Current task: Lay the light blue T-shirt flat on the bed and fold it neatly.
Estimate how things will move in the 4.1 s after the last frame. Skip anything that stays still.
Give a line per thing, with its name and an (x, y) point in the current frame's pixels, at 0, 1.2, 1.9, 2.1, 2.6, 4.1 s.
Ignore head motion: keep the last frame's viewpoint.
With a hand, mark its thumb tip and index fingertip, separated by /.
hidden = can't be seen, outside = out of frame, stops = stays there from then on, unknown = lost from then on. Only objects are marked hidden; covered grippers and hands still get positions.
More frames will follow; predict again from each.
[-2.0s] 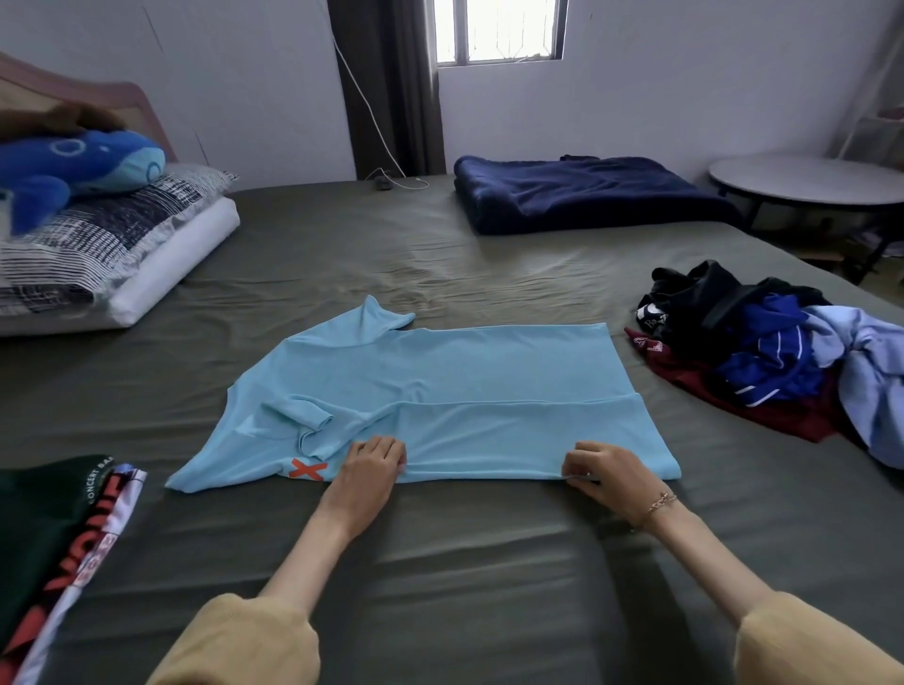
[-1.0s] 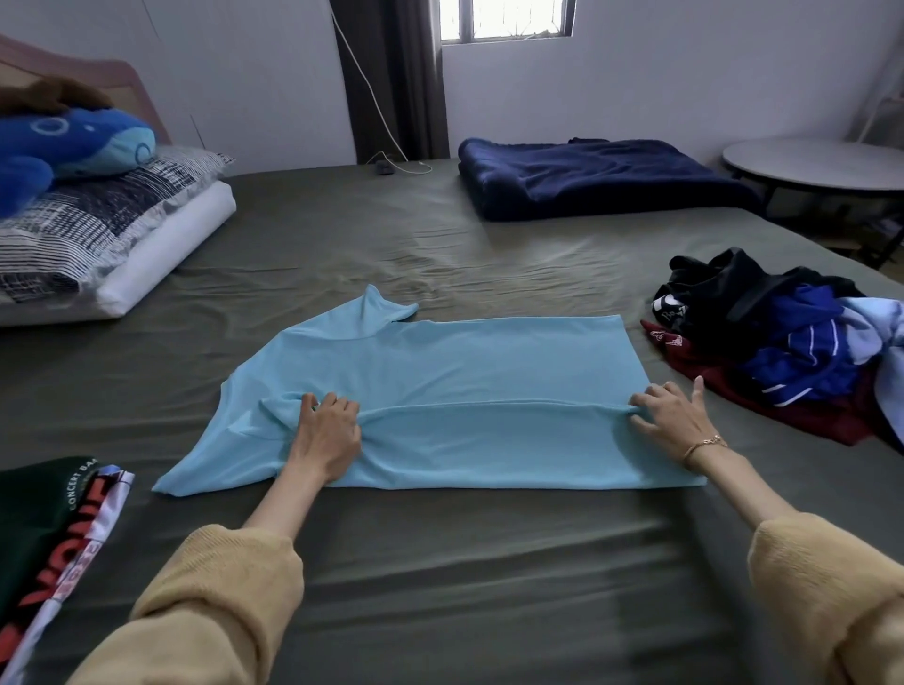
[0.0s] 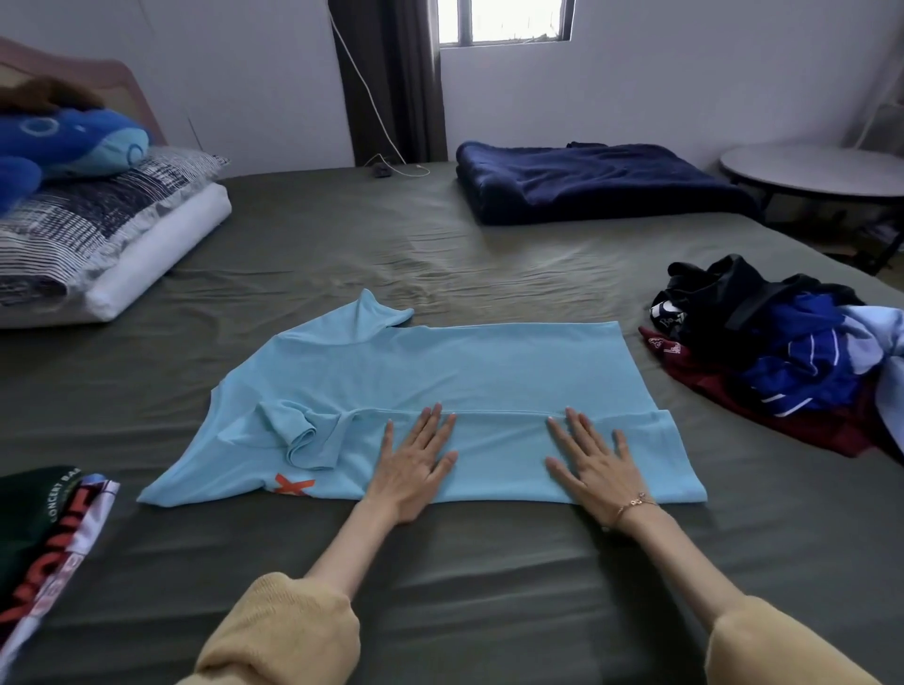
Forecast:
light blue T-shirt: (445, 407) (419, 426) (441, 528) (451, 549) stops
left hand: (462, 458)/(447, 405) (221, 511)/(239, 442) (171, 677)/(194, 579) outside/(190, 602) (178, 601)/(198, 561) (189, 615)/(194, 549)
right hand: (556, 463)/(559, 405) (592, 493)/(547, 425) (667, 625)/(603, 517) (688, 666)/(620, 544) (458, 605)/(439, 595) (331, 623)/(350, 631)

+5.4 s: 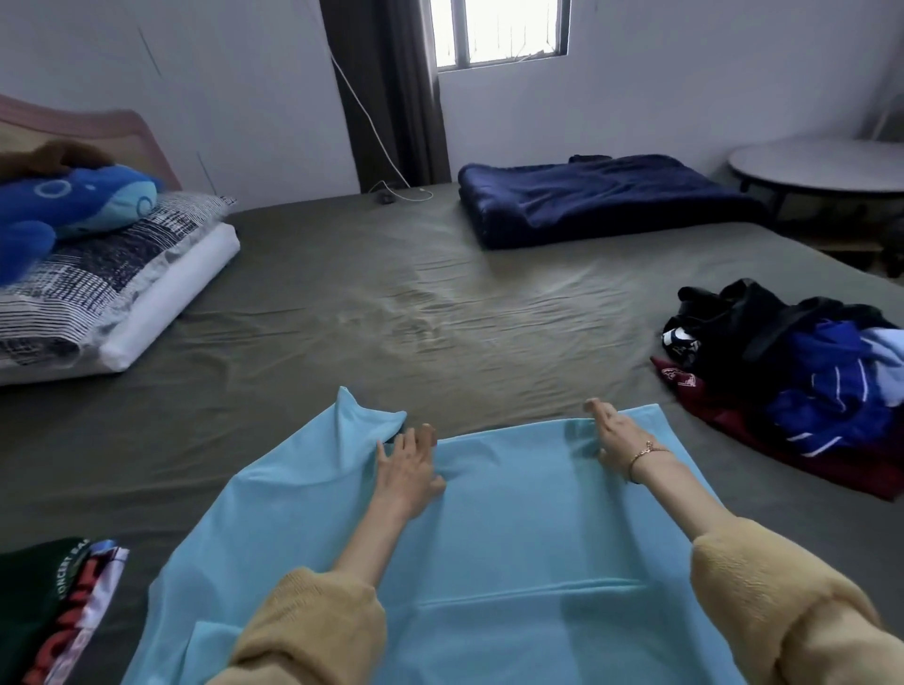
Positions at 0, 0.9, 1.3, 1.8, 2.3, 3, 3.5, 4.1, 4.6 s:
light blue T-shirt: (466, 558) (445, 603) (449, 623) (467, 625) (482, 617) (479, 617) (478, 585) (459, 612) (460, 607)
left hand: (435, 466)/(428, 435) (364, 559)/(375, 531) (358, 575)/(371, 571) (442, 594)/(449, 578) (488, 608)/(492, 549) (417, 555)/(424, 538) (219, 618)/(235, 617) (217, 541)/(226, 571) (188, 599)/(186, 585)
right hand: (612, 443)/(588, 410) (712, 508)/(679, 498) (733, 535)/(701, 528) (636, 583)/(617, 571) (587, 574)/(583, 516) (509, 559)/(502, 522) (359, 511)/(380, 504) outside (222, 650)/(255, 652)

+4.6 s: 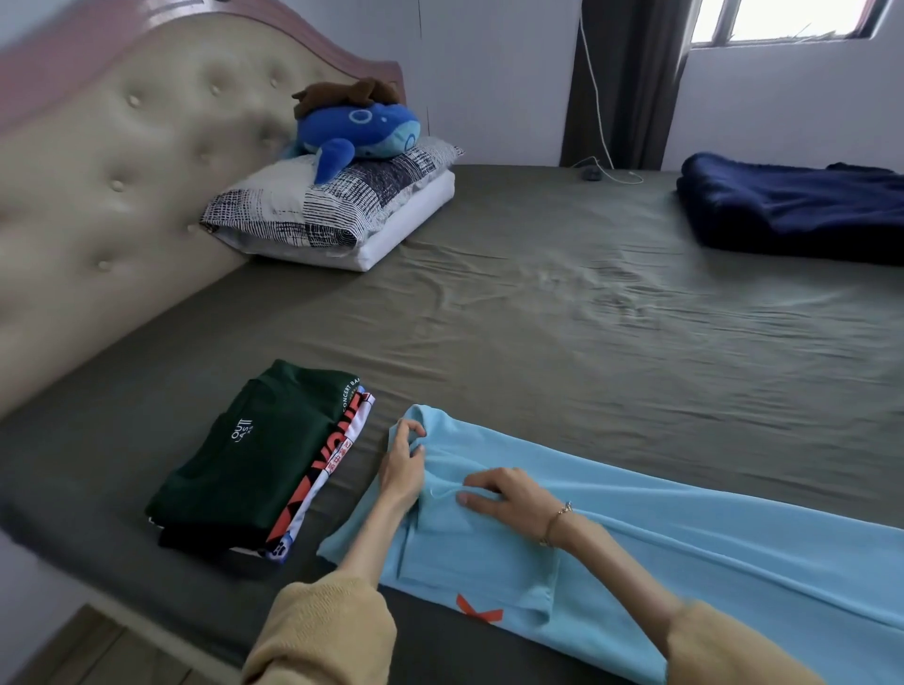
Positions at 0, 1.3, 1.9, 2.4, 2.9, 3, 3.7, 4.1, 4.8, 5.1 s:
light blue T-shirt: (657, 551) (684, 566) (677, 572) (678, 577) (644, 571) (638, 567) (648, 567) (650, 567) (648, 578) (600, 558)
left hand: (416, 449)/(424, 437) (448, 475)/(408, 430) (493, 511)/(505, 450) (444, 480)/(496, 440) (512, 474)/(542, 442) (562, 491)/(577, 458) (587, 449)/(577, 445) (629, 481)/(606, 485) (880, 646)/(818, 544) (712, 547)/(717, 501)
right hand: (455, 490)/(473, 505) (532, 519)/(538, 479) (559, 555)/(524, 502) (566, 522)/(526, 459) (630, 488)/(619, 458) (646, 501)/(650, 466) (752, 497)/(757, 518) (816, 513)/(829, 507) outside (856, 542)/(846, 563)

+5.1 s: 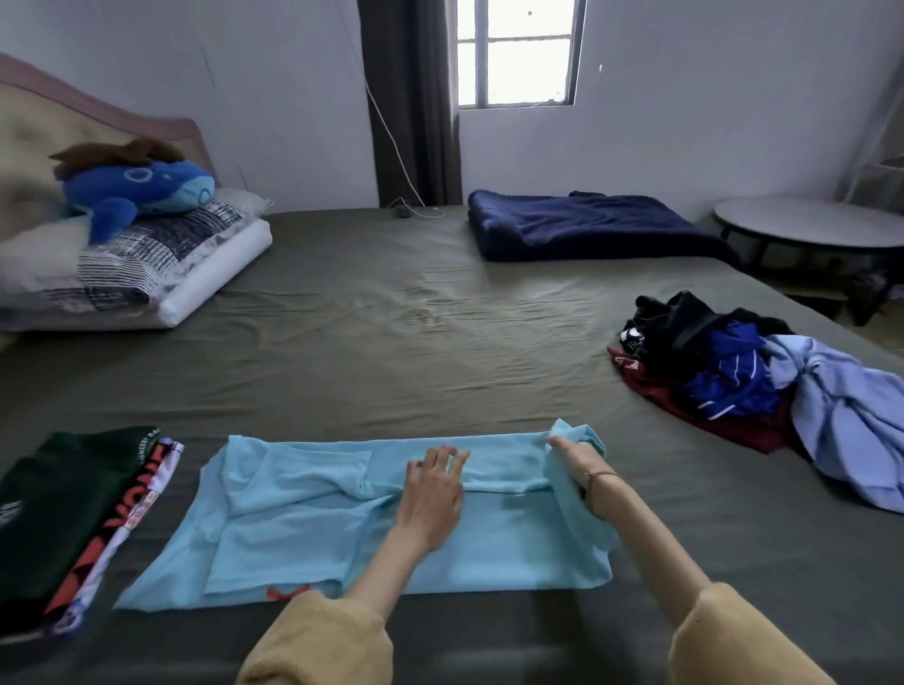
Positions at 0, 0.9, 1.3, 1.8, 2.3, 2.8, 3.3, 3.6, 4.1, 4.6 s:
light blue T-shirt: (388, 513) (329, 501) (297, 511) (303, 518) (422, 512) (395, 517) (358, 525) (348, 531) (352, 524) (347, 476)
left hand: (461, 474)/(466, 441) (177, 477)/(211, 488) (178, 519)/(168, 495) (314, 529)/(321, 468) (432, 524)/(429, 474) (396, 545)/(385, 489) (285, 486)/(317, 513) (311, 508)/(303, 522) (296, 493)/(281, 511) (310, 456)/(316, 457)
right hand: (542, 439)/(545, 456) (194, 477)/(217, 479) (344, 462)/(361, 442) (390, 478)/(415, 484) (508, 477)/(521, 485) (434, 443)/(457, 436) (319, 500)/(336, 486) (337, 494)/(316, 501) (388, 476)/(428, 479) (381, 433)/(381, 425)

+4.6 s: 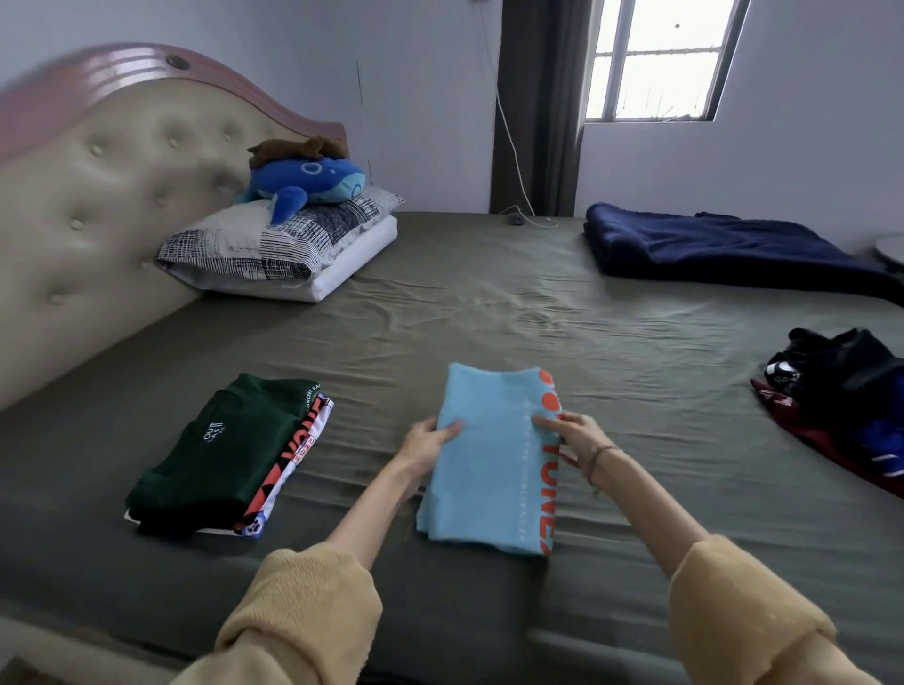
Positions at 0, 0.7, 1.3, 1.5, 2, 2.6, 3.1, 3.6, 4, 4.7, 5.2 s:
light blue T-shirt: (492, 456) (520, 510) (520, 509) (520, 509) (519, 508) (519, 510) (513, 505) (282, 423) (233, 430) (234, 438) (235, 438)
stack of folded dark green and white shirts: (233, 453) (233, 453) (233, 453) (233, 453) (233, 453) (233, 453) (233, 453) (233, 453) (233, 453) (233, 453) (218, 517)
left hand: (460, 430)/(461, 433) (431, 523)/(463, 526) (478, 486)/(453, 491) (480, 481)/(450, 502) (470, 542)/(465, 525) (491, 515)/(446, 470) (468, 473)/(461, 476) (246, 395)/(244, 398) (191, 419)/(208, 411) (178, 428)/(182, 424) (219, 408)/(198, 447)
right hand: (531, 422)/(528, 414) (596, 541)/(565, 542) (549, 486)/(568, 497) (551, 485)/(571, 488) (548, 484)/(571, 494) (548, 463)/(571, 478) (524, 451)/(518, 474) (322, 372)/(315, 392) (274, 396)/(276, 405) (265, 408)/(298, 414) (272, 406)/(311, 418)

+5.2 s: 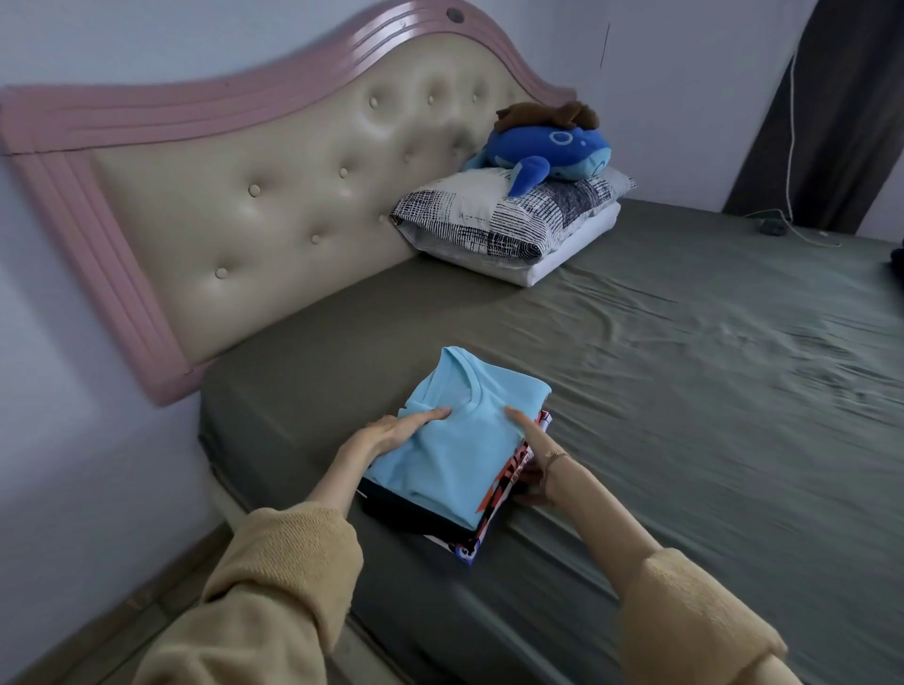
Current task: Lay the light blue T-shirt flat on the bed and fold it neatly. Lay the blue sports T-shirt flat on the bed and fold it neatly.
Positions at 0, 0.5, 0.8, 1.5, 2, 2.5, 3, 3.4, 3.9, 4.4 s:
light blue T-shirt: (458, 435) (457, 439) (463, 435) (462, 437) (378, 367) (362, 384) (335, 347) (342, 363) hidden hidden
stack of folded dark green and white shirts: (431, 520) (436, 519) (443, 516) (448, 511) (323, 427) (306, 442) (374, 401) (374, 401) (374, 401) hidden
left hand: (458, 404)/(411, 424) (437, 407)/(415, 453) (402, 399)/(362, 463) (417, 436)/(406, 442) (323, 355)/(318, 375) (309, 377)/(294, 412) (366, 336)/(359, 321) (572, 427)/(570, 414) (871, 598)/(867, 585) outside
right hand: (500, 412)/(525, 432) (498, 389)/(550, 422) (486, 375)/(513, 392) (457, 372)/(491, 405) (383, 313)/(413, 347) (377, 323)/(409, 341) (476, 346)/(482, 345) (661, 446)/(663, 438) outside outside

